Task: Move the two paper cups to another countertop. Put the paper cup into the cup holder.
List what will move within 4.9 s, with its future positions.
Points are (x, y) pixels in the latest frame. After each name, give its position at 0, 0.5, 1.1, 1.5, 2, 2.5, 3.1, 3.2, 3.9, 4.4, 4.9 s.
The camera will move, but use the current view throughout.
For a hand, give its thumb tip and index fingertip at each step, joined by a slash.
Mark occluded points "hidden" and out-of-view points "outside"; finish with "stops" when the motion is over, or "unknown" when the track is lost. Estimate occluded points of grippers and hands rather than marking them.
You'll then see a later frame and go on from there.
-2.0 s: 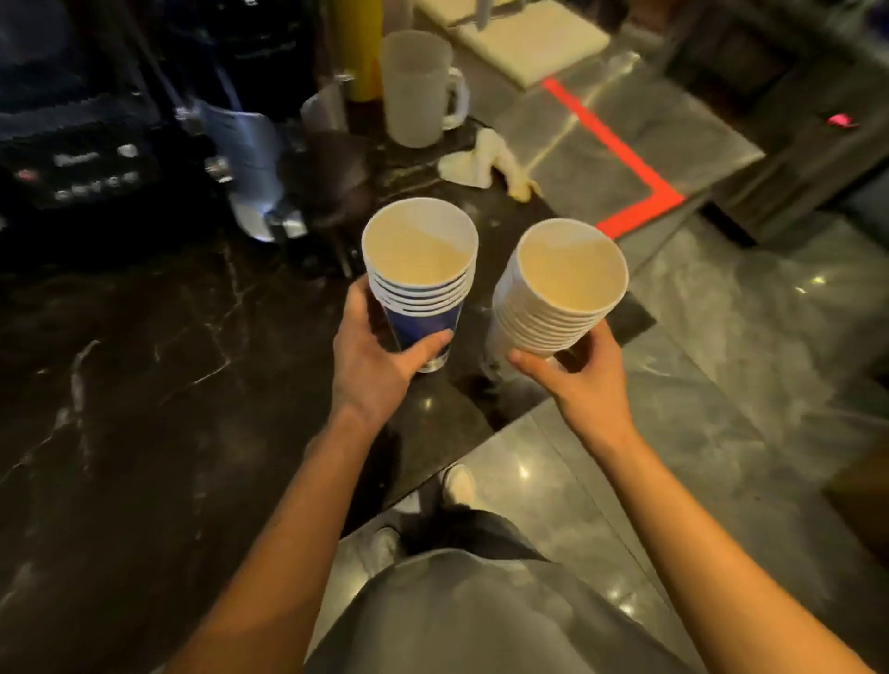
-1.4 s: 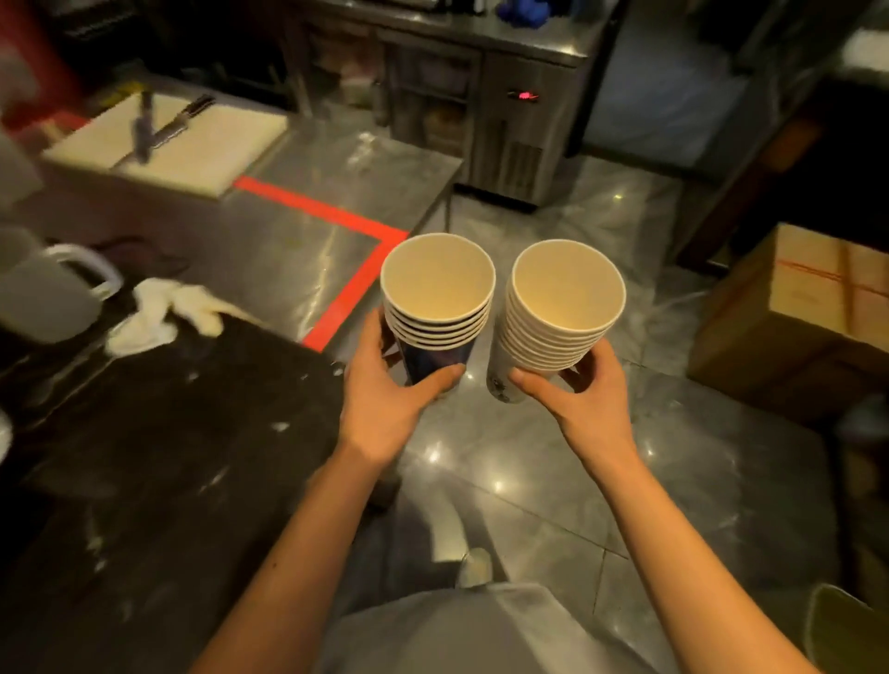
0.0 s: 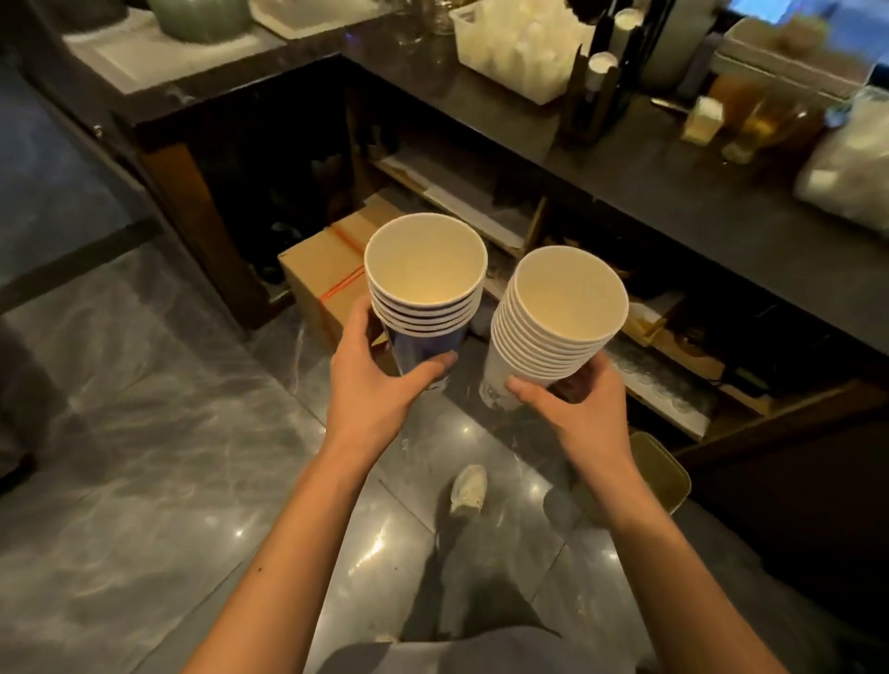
stack of blue paper cups: (425, 299) (554, 149) (625, 117) (643, 125) (638, 135) (641, 117) (623, 91) (624, 84) (620, 44) (600, 84) (599, 74)
stack of white paper cups: (550, 327) (650, 178) (700, 128) (713, 122) (716, 134) (723, 103) stops
left hand: (459, 346)/(399, 274) (581, 167)/(550, 106) (627, 121)/(619, 87) (644, 124)/(641, 92) (647, 135)/(642, 96) (662, 103)/(644, 84) (627, 37)/(624, 27) (625, 28)/(623, 18) (596, 10)/(603, 19) (597, 47)/(593, 65) (605, 32)/(607, 37)
right hand: (509, 372)/(554, 316) (612, 196)/(658, 174) (658, 140)/(701, 131) (673, 133)/(723, 122) (683, 146)/(726, 130) (705, 103)/(740, 69) (656, 45)/(666, 28) (659, 27)/(663, 20) (639, 19)/(631, 18) (628, 44)/(613, 68) (623, 33)/(613, 35)

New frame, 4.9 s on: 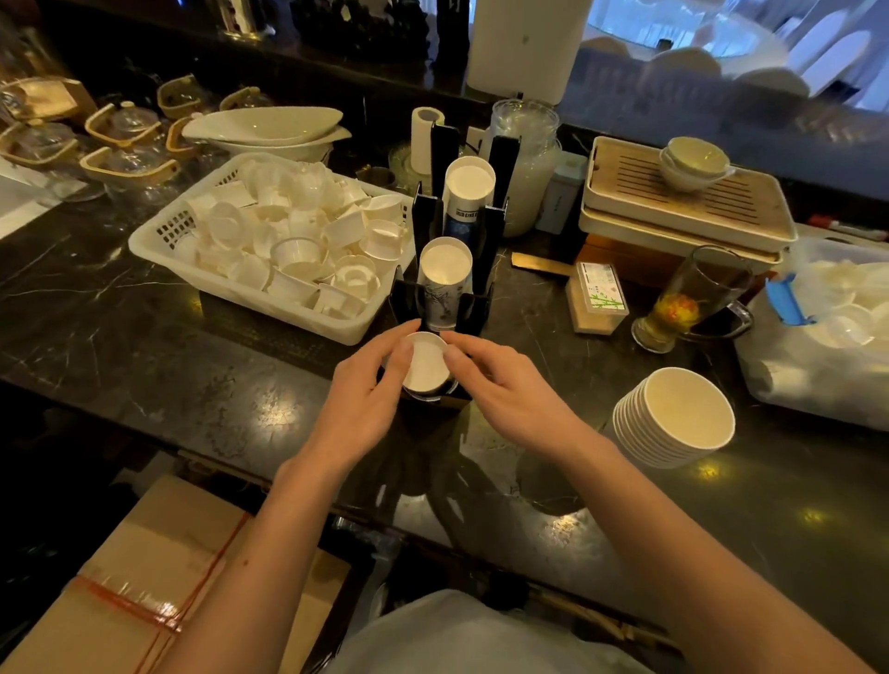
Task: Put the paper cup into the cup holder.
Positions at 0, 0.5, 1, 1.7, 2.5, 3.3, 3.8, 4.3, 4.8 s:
stack of white paper cups: (668, 420) (668, 420) (668, 420) (686, 433) (571, 338) (451, 276) (468, 228) (460, 258) (449, 260)
left hand: (410, 340)/(420, 320) (407, 343)/(404, 317) (605, 400)/(595, 355) (680, 439)/(657, 380) (556, 306)/(516, 204) (400, 173)/(424, 200) (409, 207)/(424, 246) (420, 238)/(428, 261) (413, 222)/(432, 235)
right hand: (448, 349)/(429, 332) (450, 362)/(447, 327) (680, 384)/(724, 318) (697, 463)/(713, 395) (620, 276)/(609, 216) (487, 231)/(471, 213) (495, 225)/(483, 263) (487, 256)/(483, 296) (483, 235)/(470, 233)

